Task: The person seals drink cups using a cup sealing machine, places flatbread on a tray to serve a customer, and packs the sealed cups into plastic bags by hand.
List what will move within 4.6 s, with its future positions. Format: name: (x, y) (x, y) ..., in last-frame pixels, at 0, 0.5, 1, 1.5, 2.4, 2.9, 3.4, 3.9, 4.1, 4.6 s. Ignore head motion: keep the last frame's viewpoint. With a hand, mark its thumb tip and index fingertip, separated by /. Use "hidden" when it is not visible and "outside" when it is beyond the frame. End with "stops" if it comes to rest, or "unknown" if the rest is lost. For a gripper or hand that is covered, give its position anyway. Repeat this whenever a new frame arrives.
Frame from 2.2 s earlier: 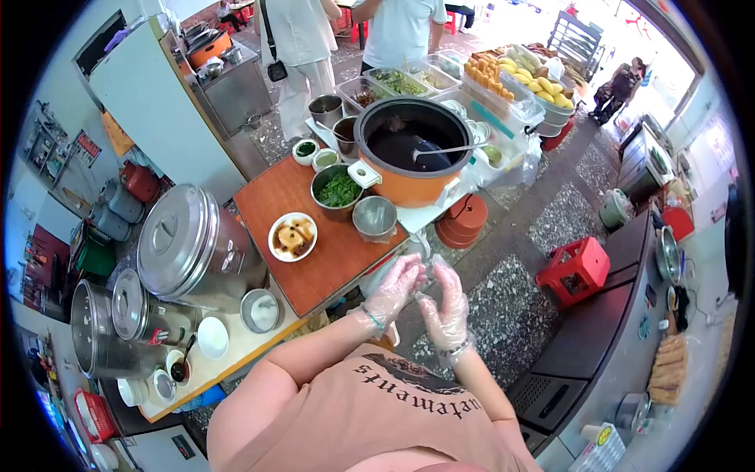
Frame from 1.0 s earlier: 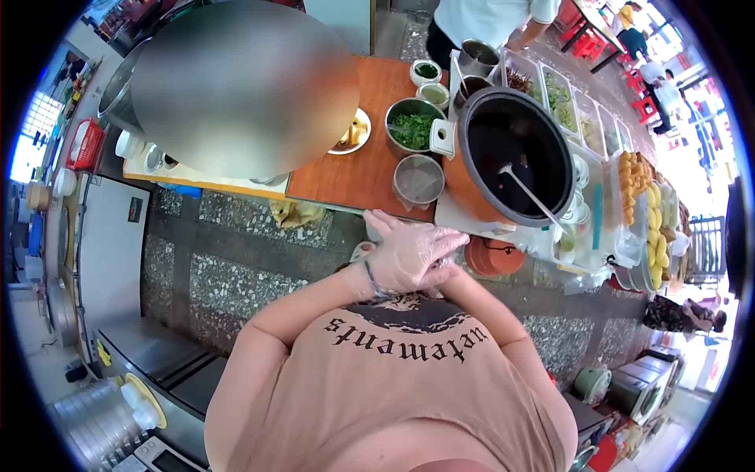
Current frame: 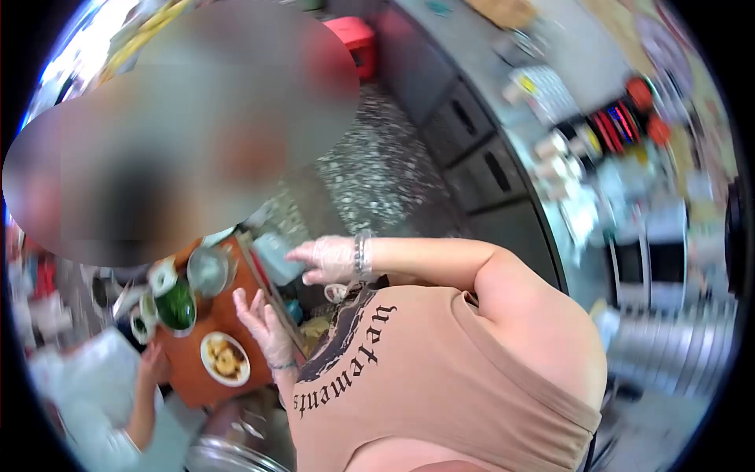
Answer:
sealed drink cup with yellow lid: (578, 137) (578, 137) (581, 140) (578, 149) (582, 112) (530, 104) stops
plastic cup of white drink: (550, 146) (550, 146) (550, 146) (550, 146) (550, 146) (550, 146) (551, 147) (571, 139) (594, 136) (596, 144)
left hand: (267, 307)/(238, 292) (438, 218)/(424, 190) (559, 172)/(558, 150) (553, 114)/(549, 102) (535, 99)/(528, 86) (526, 96)/(518, 86) (537, 100)/(532, 91) (544, 104)/(540, 95) (540, 104)/(537, 95) (536, 102)/(531, 92)
right hand: (309, 282)/(289, 258) (554, 195)/(564, 180) (594, 150)/(603, 148) (584, 128)/(596, 135) (592, 99)/(593, 88) (536, 99)/(540, 89) (561, 145)/(565, 128) (583, 133)/(585, 124) (605, 129)/(606, 121) (601, 136)/(608, 132)

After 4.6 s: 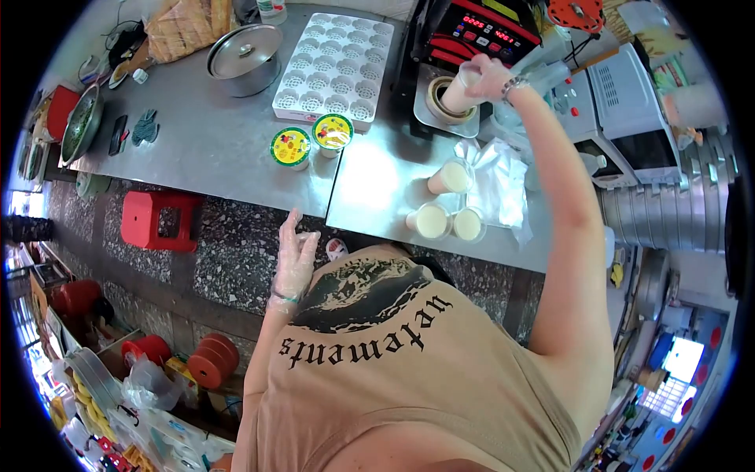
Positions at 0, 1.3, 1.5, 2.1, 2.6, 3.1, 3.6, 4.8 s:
plastic cup of white drink: (462, 90) (482, 196) stops
left hand: (315, 237)/(295, 211) (399, 409)/(367, 413) (415, 460)/outside outside outside outside outside outside
right hand: (465, 94)/(471, 62) (462, 229)/(452, 174) (410, 438)/(374, 438) outside outside outside outside outside

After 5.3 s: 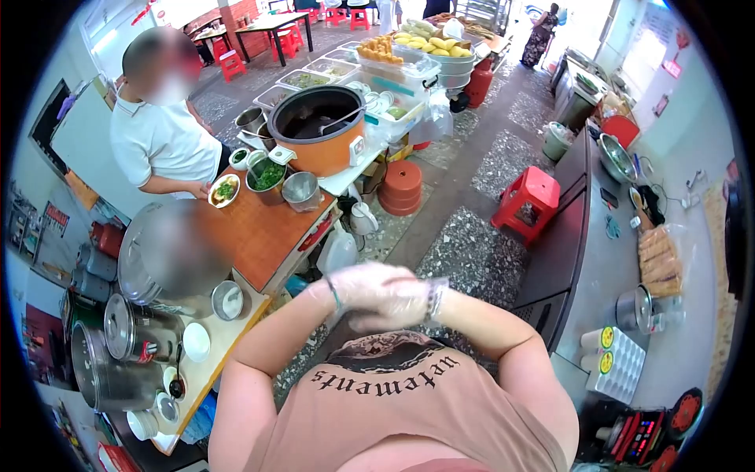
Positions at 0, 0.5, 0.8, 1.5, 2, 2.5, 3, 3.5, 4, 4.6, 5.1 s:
left hand: (401, 289)/(408, 278) (432, 286)/(432, 262) (432, 254)/(414, 233) (311, 231)/(316, 209) (261, 278)/(256, 252) (354, 305)/(359, 293) (358, 287)/(357, 268) (270, 300)/(274, 307) (260, 303)/(254, 321) (264, 266)/(258, 279) (344, 163)/(350, 166)
right hand: (355, 324)/(344, 307) (371, 242)/(363, 220) (456, 150)/(417, 137) (374, 199)/(318, 200) (307, 296)/(296, 286) (339, 316)/(316, 290) (339, 306)/(323, 268) (348, 295)/(361, 291) (319, 291)/(337, 294) (319, 268)/(336, 271) (404, 183)/(420, 190)

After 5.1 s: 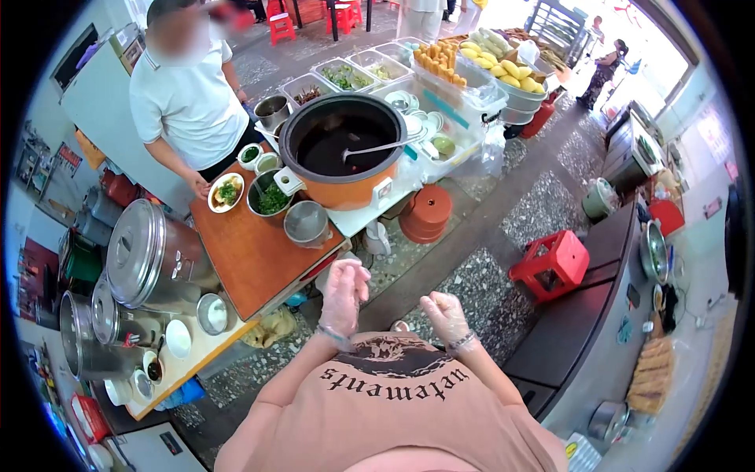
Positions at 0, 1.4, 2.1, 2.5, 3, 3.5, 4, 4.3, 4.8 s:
left hand: (347, 269)/(355, 273) (402, 120)/(397, 108) (562, 88)/(561, 81) (575, 75)/(574, 71) (561, 59)/(557, 55) (542, 53)/(535, 51) (535, 66)/(529, 62) stops
right hand: (420, 301)/(436, 315) (461, 168)/(466, 180) (658, 115)/(655, 115) (634, 82)/(632, 83) (611, 54)/(608, 55) (565, 40)/(562, 39) (524, 40)/(525, 42) stops

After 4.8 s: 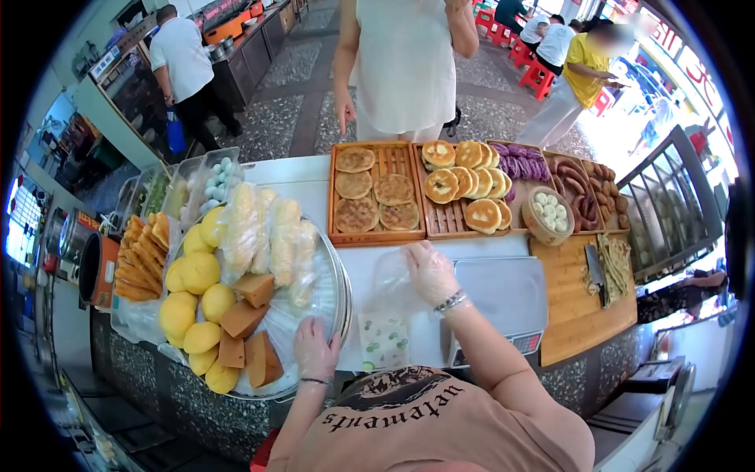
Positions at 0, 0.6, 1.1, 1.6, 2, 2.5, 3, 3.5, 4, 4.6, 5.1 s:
left hand: (335, 337)/(320, 320) (329, 338)/(315, 324) (327, 336)/(311, 321) (328, 339)/(305, 317) (317, 338)/(294, 314) (320, 340)/(293, 311) (333, 347)/(320, 318) (415, 361)/(408, 338) (586, 354)/(595, 332) (630, 315)/(631, 298) (675, 303)/(676, 291)
right hand: (407, 258)/(410, 254) (324, 324)/(321, 320) (294, 317)/(306, 318) (295, 313)/(309, 316) (297, 312)/(310, 314) (302, 313)/(311, 313) (334, 277)/(349, 245) (515, 392)/(524, 368) (631, 345)/(630, 335) (718, 276)/(719, 273) unknown

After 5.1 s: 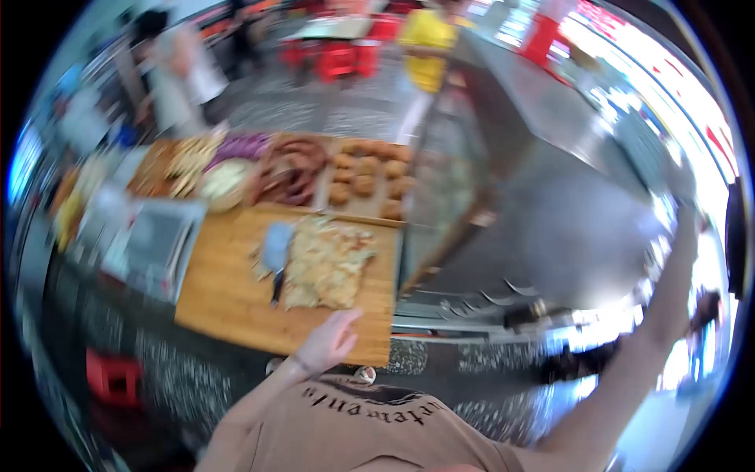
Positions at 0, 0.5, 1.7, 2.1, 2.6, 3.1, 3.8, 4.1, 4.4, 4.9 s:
white rectangular tray: hidden hidden (87, 310) (70, 267) (86, 210) (96, 211) (97, 212) (93, 205) (87, 206) (74, 210)
round browned flatbread: (155, 169) (155, 169) (155, 169) (155, 169) (155, 169) (155, 169) (136, 160) (97, 167) (93, 209) (79, 214)
left hand: (351, 337)/(355, 312) (354, 348)/(355, 320) (86, 333)/(89, 326) (61, 282)/(64, 280) (74, 217)/(80, 217) (83, 215)/(87, 217) (84, 216)/(87, 218) (82, 212)/(86, 215) (78, 215)/(83, 215) (68, 213)/(73, 213)
right hand: (670, 152)/(685, 145) (702, 146)/(699, 138) (96, 298)/(93, 293) (74, 250)/(73, 247) (98, 186)/(100, 183) (150, 163)/(158, 160) (131, 156)/(135, 153) (91, 159)/(96, 156) (84, 190)/(85, 181) (78, 207)/(81, 206)

